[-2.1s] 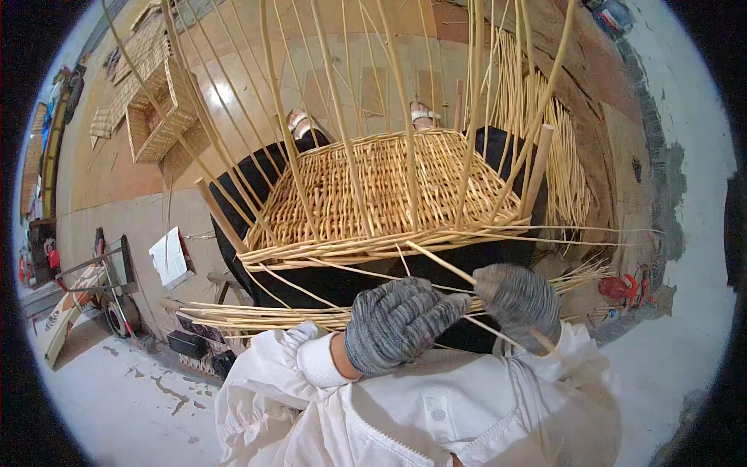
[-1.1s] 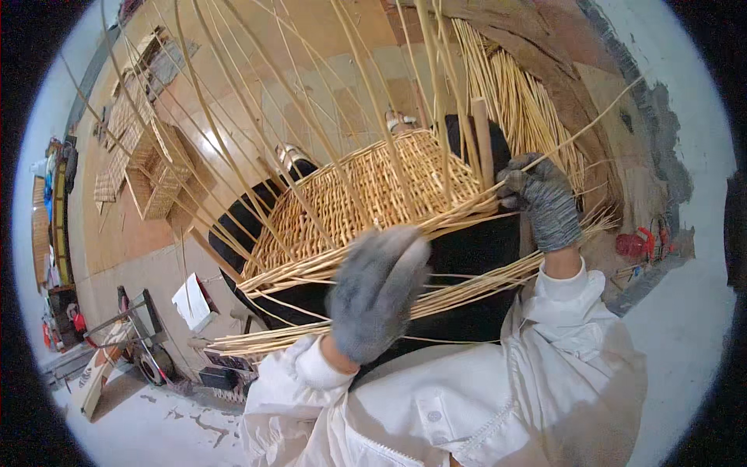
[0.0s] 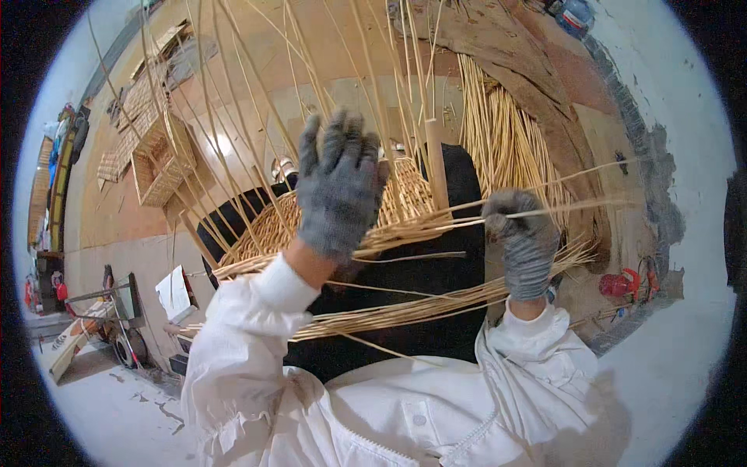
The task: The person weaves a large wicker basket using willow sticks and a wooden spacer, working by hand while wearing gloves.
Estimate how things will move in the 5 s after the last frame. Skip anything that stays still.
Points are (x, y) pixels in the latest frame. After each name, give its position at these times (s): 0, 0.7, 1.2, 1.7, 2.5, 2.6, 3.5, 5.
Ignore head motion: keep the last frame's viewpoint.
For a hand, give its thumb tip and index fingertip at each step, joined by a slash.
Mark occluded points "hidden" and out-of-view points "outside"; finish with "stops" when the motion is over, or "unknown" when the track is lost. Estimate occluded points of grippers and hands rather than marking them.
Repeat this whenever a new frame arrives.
unfinished wicker basket: (333, 216) (344, 209) (329, 217) (322, 223) (373, 154) (379, 153) (274, 157) (313, 244)
left hand: (375, 163)/(367, 127) (440, 227)/(413, 183) (435, 233)/(426, 207) (204, 238)/(197, 225) (223, 141)/(238, 149) (229, 145)/(242, 152) (132, 194)/(141, 182) (241, 278)/(266, 260)
right hand: (493, 216)/(494, 204) (410, 126)/(394, 97) (430, 191)/(436, 176) (429, 187)/(449, 192) (495, 96)/(502, 105) (494, 98)/(509, 110) (439, 118)/(441, 124) (360, 285)/(352, 260)

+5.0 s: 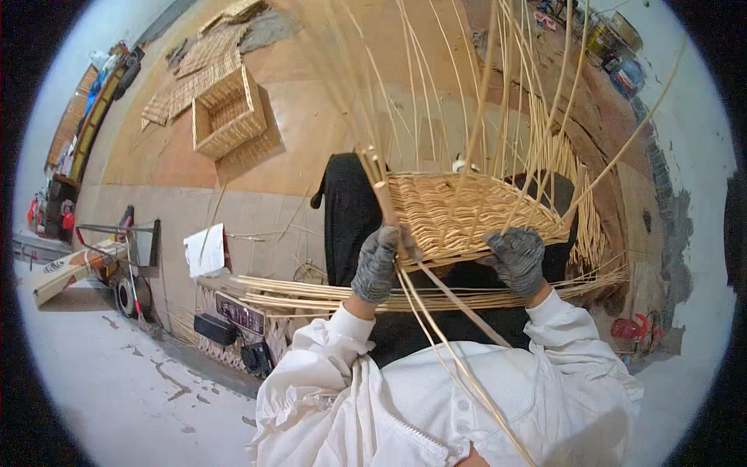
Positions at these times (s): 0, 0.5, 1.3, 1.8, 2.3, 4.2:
unfinished wicker basket: (467, 214) (472, 211) (462, 220) (474, 208) (451, 200) (488, 210)
left hand: (388, 231)/(408, 222) (413, 238)/(420, 235) (429, 242)/(425, 239) (418, 229)/(424, 222) (406, 239)/(409, 229) (413, 255)/(416, 241)
right hand: (483, 262)/(490, 236) (420, 311)/(398, 305) (385, 137)/(388, 128) (505, 268)/(505, 249) (475, 229)/(465, 232) (430, 243)/(417, 185)

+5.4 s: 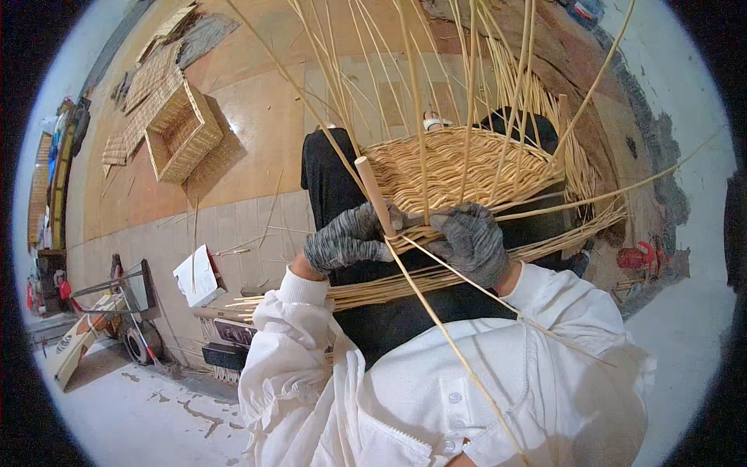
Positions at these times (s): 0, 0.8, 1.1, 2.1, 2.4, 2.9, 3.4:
unfinished wicker basket: (449, 177) (445, 181) (446, 175) (451, 168) (450, 160) (456, 155) (447, 160)
left hand: (392, 259)/(396, 229) (417, 232)/(390, 230) (404, 228)/(381, 226) (346, 204)/(363, 191) (347, 200)/(361, 215) (412, 190)/(409, 181) (432, 199)/(427, 193)
right hand: (435, 250)/(430, 223) (473, 168)/(469, 138) (503, 157)/(512, 116) (430, 214)/(434, 159) (432, 218)/(416, 154) (433, 208)/(428, 164) (542, 166)/(533, 157)

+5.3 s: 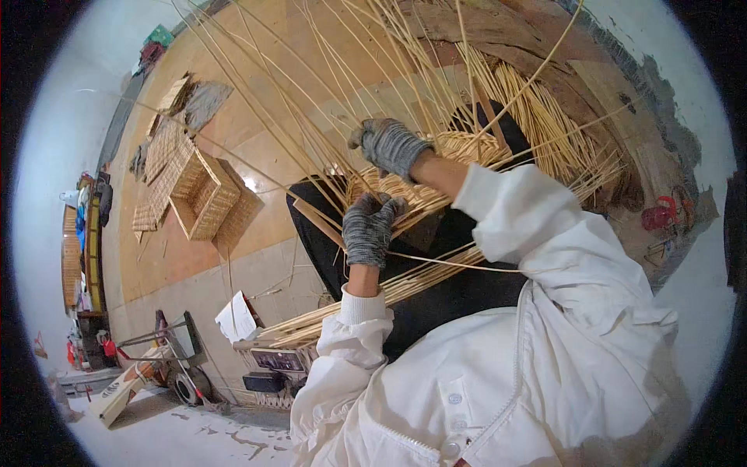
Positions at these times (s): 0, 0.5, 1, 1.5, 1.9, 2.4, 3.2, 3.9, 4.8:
unfinished wicker basket: (414, 177) (424, 176) (418, 180) (404, 187) (422, 179) (422, 179) (411, 172) (404, 170) (399, 170)
bundle of willow sticks: (432, 271) (432, 271) (432, 271) (432, 271) (453, 280) (465, 266) stops
willow stick: hidden hidden hidden hidden hidden (465, 231) (524, 183) (482, 213) (498, 173)
left hand: (398, 200)/(389, 203) (392, 197)/(380, 197) (391, 225)/(390, 197) (346, 298)/(329, 284) (368, 320)/(356, 299) (378, 288)/(376, 280) (422, 211)/(426, 188) (423, 249)/(431, 228) (447, 201)/(434, 175)
right hand: (345, 138)/(349, 142) (401, 190)/(406, 179) (428, 201)/(423, 179) (424, 213)/(422, 173) (500, 261)/(497, 252) (500, 259)/(496, 247) (536, 184)/(527, 183) (486, 220)/(485, 218) (457, 191)/(452, 200)

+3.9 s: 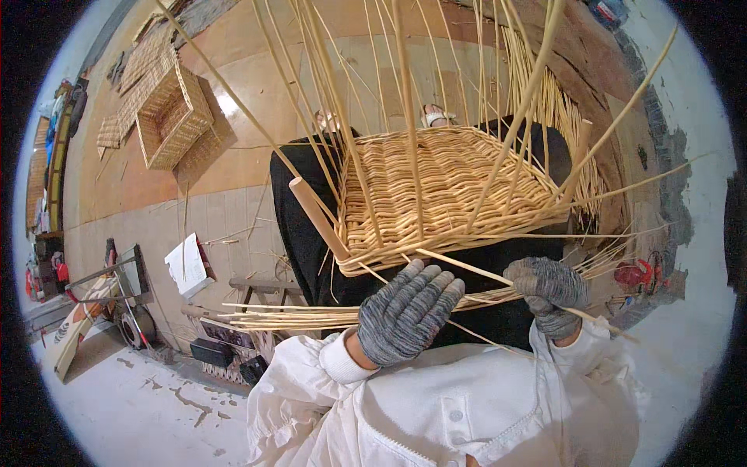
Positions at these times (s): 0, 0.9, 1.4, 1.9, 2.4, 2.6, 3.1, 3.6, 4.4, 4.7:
unfinished wicker basket: (444, 193) (437, 190) (438, 188) (484, 203) (440, 189) (472, 198) (462, 193) (418, 195) (458, 194) (474, 187)
willow stick: (519, 286) (546, 236) hidden hidden hidden hidden hidden hidden hidden hidden
left hand: (438, 303)/(457, 285) (483, 250)/(478, 212) (461, 214)/(443, 201) (469, 240)/(455, 186) (428, 217)/(433, 189) (455, 236)/(464, 209) (484, 232)/(490, 195) (494, 212)/(466, 165) (513, 212)/(499, 171) (518, 216)/(526, 135)
right hand: (522, 297)/(519, 291) (493, 236)/(479, 238) (472, 132)/(460, 72) (513, 239)/(538, 190) (479, 209)/(486, 174) (522, 244)/(526, 224) (566, 190)/(573, 166) (460, 131)/(436, 67) (526, 193)/(521, 175) (520, 192)/(522, 186)

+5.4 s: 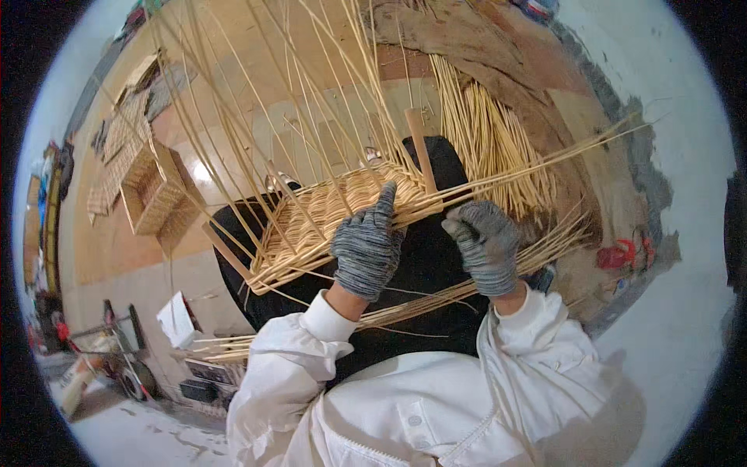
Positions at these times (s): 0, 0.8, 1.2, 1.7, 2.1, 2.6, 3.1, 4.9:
unfinished wicker basket: (333, 222) (335, 220) (336, 224) (333, 230) (312, 215) (347, 162) (301, 145) (311, 236)
left hand: (397, 231)/(389, 184) (392, 233)/(397, 186) (398, 230)/(404, 203) (228, 253)/(222, 241) (207, 218)/(222, 219) (228, 157)/(246, 160) (171, 154)/(190, 153) (233, 274)/(255, 273)
right hand: (448, 222)/(444, 217) (384, 140)/(396, 93) (432, 225)/(437, 188) (416, 243)/(425, 196) (419, 196)/(420, 159) (448, 152)/(449, 126) (441, 116)/(429, 91) (386, 263)/(375, 241)

